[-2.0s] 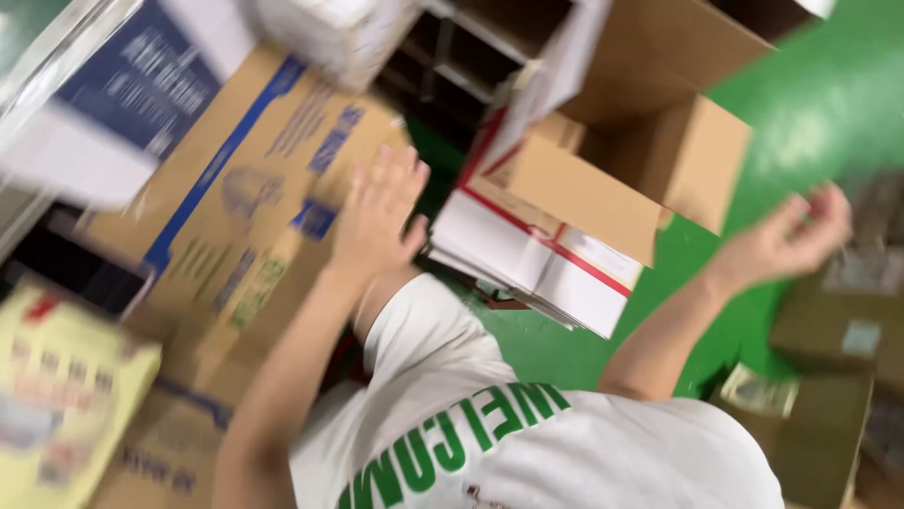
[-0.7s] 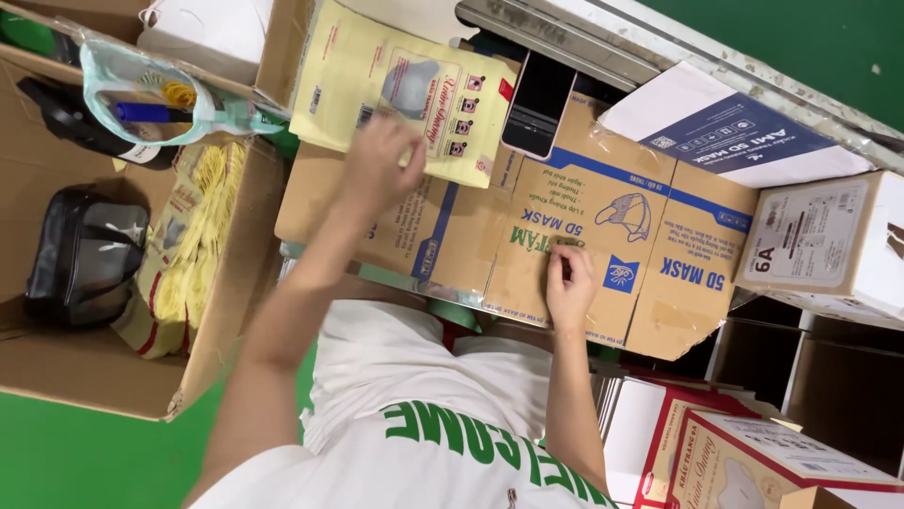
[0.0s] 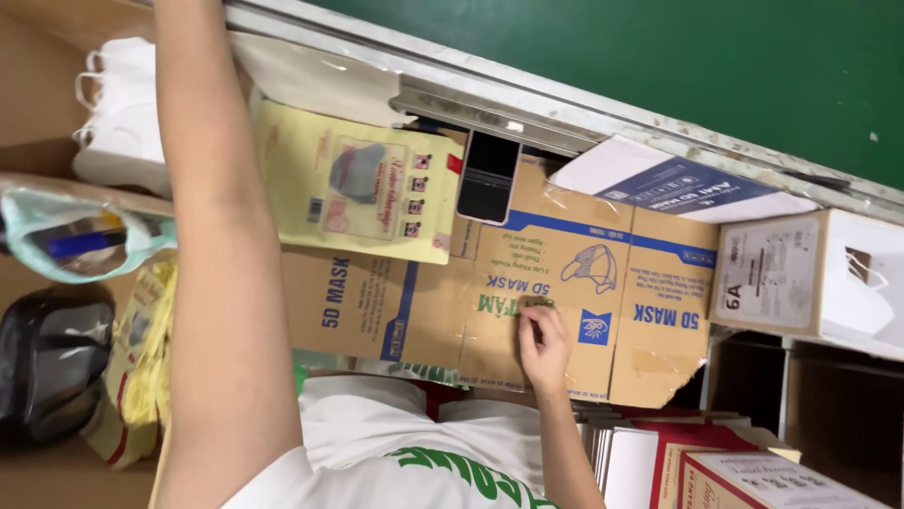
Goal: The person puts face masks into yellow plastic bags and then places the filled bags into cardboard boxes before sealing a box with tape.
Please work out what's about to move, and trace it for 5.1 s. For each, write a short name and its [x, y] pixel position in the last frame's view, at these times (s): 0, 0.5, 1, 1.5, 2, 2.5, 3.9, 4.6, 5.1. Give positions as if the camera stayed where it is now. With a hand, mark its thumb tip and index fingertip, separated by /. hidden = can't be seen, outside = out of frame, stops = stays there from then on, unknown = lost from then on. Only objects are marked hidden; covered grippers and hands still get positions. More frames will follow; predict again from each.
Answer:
stack of white face masks: hidden [666, 288] [583, 292] [548, 291] [537, 261] [537, 269] [620, 343] hidden hidden
yellow plastic mask bag: [360, 181] [360, 181] [360, 181] [360, 181] [360, 181] [349, 196] [582, 351] [594, 367] [582, 366]
right hand: [526, 317]/[525, 311] [569, 298]/[640, 273] [553, 323]/[623, 285] [520, 338]/[583, 271] [556, 304]/[575, 277] [536, 297]/[551, 284] [610, 350]/[647, 329] [573, 370]/[590, 332] [563, 359]/[563, 348]

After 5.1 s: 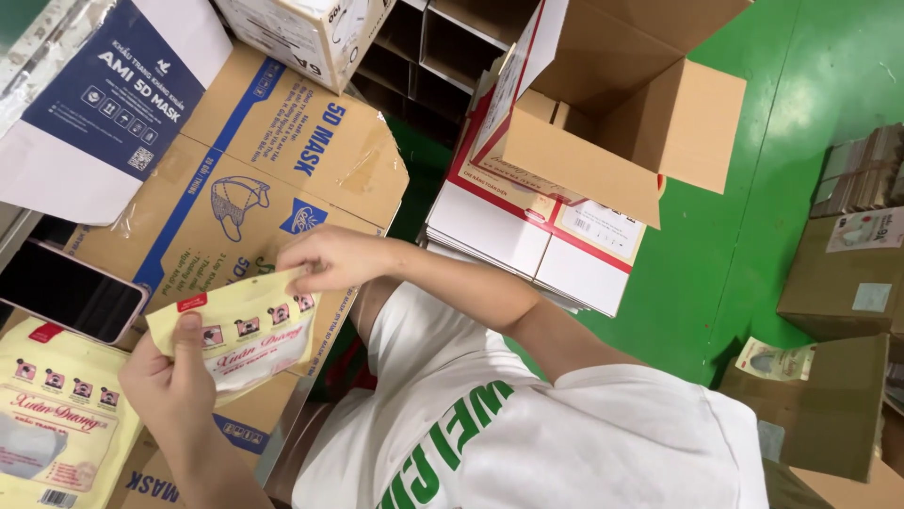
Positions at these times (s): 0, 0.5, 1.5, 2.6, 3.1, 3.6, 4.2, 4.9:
yellow plastic mask bag: [240, 336] [265, 339] [243, 22] [247, 37] stops
left hand: [189, 315]/[195, 312] [245, 307]/[237, 301] [263, 292]/[236, 274] [267, 289]/[241, 271] [270, 337]/[243, 328] [272, 340]/[248, 330] [274, 342]/[250, 331] [259, 299]/[236, 284]
right hand: [294, 292]/[286, 284] [273, 307]/[262, 297] [231, 78]/[193, 50] [263, 254]/[254, 253] [254, 311]/[244, 306] [258, 311]/[249, 307] [260, 313]/[251, 310] [257, 256]/[249, 256]

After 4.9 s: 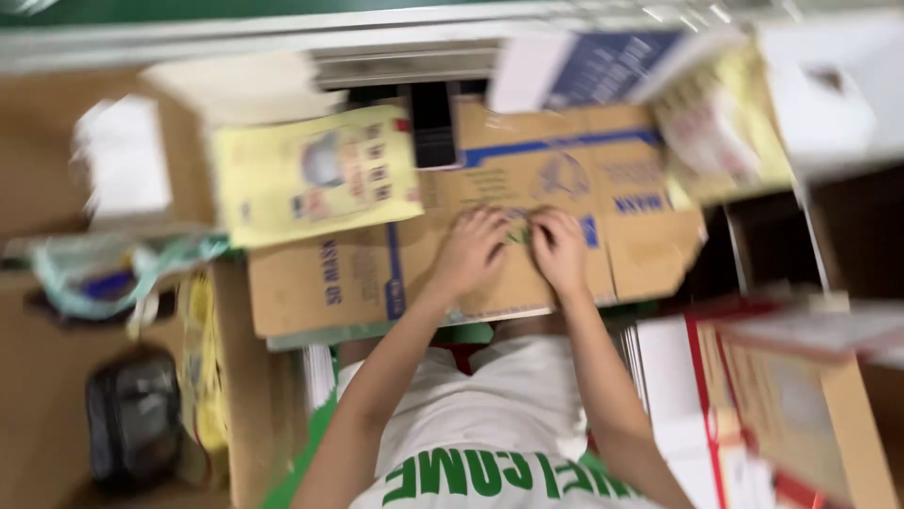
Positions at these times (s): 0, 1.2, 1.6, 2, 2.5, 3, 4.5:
stack of white face masks: hidden hidden outside [504, 129] [531, 181] [526, 215] [526, 213]
yellow plastic mask bag: [318, 173] [318, 173] [318, 173] [318, 173] [318, 173] [318, 173] [433, 145]
right hand: [535, 226]/[534, 221] [546, 228]/[546, 221] [545, 222]/[544, 215] [567, 196]/[585, 158] [527, 225]/[543, 200] [511, 237]/[539, 185] [529, 220]/[542, 206]

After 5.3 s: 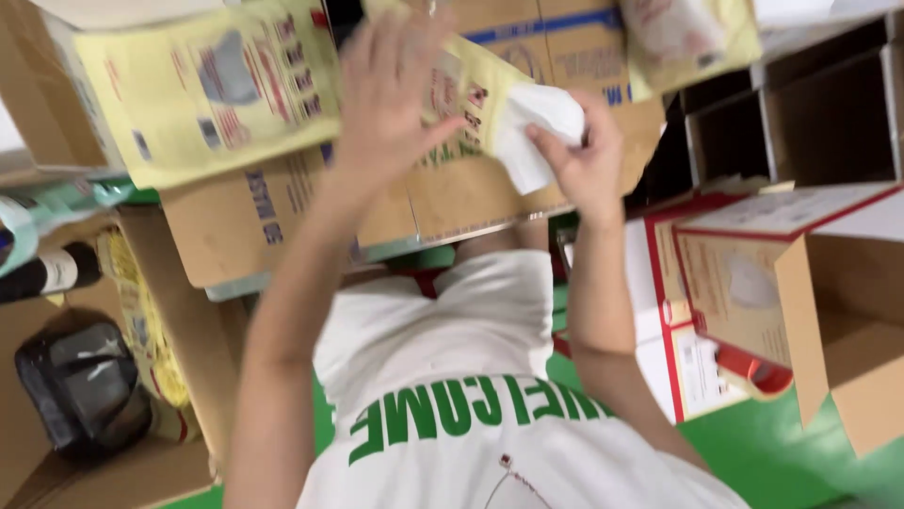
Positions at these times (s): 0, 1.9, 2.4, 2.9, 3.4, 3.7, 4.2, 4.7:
yellow plastic mask bag: [449, 82] hidden [618, 26] stops
stack of white face masks: hidden hidden hidden outside [460, 151] [468, 129] [462, 108] [477, 126]
yellow plastic mask bag: [212, 88] [212, 88] [212, 88] [212, 88] [212, 88] [212, 88] [212, 88] [201, 112]
left hand: [465, 124]/[447, 42] [437, 96]/[422, 54] unknown

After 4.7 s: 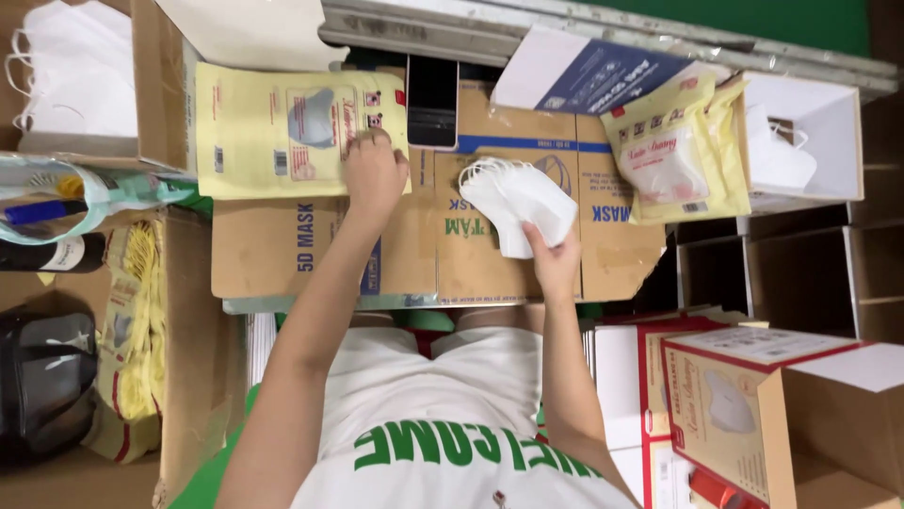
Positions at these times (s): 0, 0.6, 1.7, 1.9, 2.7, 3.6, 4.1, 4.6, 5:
stack of white face masks: [520, 202] [533, 203] [565, 245] [568, 252] hidden hidden hidden hidden hidden
yellow plastic mask bag: [301, 131] [307, 124] [498, 182] [486, 225] [480, 244] [481, 256] [517, 224] [596, 184] [658, 152]
left hand: [397, 157]/[379, 138] [378, 141]/[375, 133] [505, 230]/[515, 192] [502, 251]/[511, 216] [504, 207]/[503, 207] [502, 224]/[503, 215] [502, 196]/[502, 186] [486, 231]/[479, 194] [476, 231]/[470, 201]
right hand: [527, 227]/[538, 213] [541, 221]/[552, 208] [563, 240]/[580, 218] [563, 250]/[571, 227] [547, 264]/[538, 249] [521, 253]/[521, 251] [558, 247]/[589, 199] unknown

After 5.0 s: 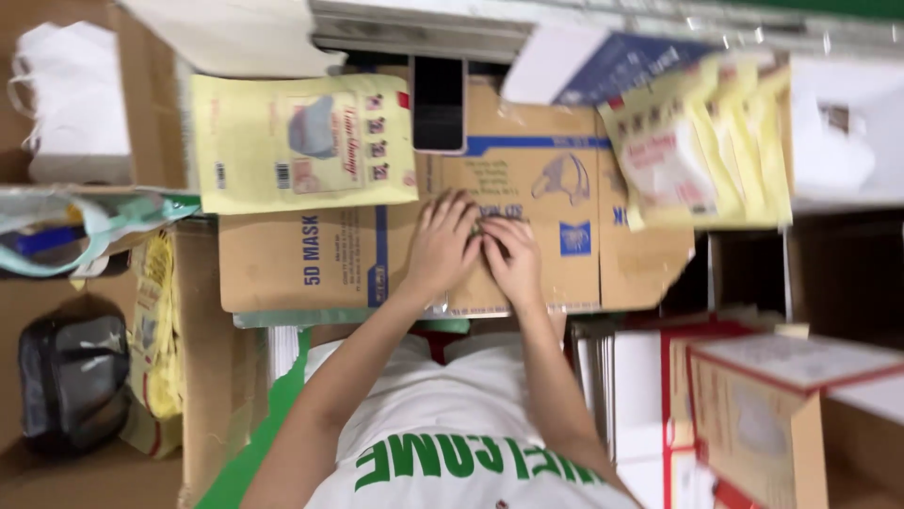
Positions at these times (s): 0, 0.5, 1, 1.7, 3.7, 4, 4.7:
right hand: [484, 238]/[483, 227] [491, 229]/[489, 220] [493, 229]/[491, 221] [493, 231]/[490, 222] [494, 232]/[491, 224] [501, 223]/[506, 208] [515, 243]/[569, 181]

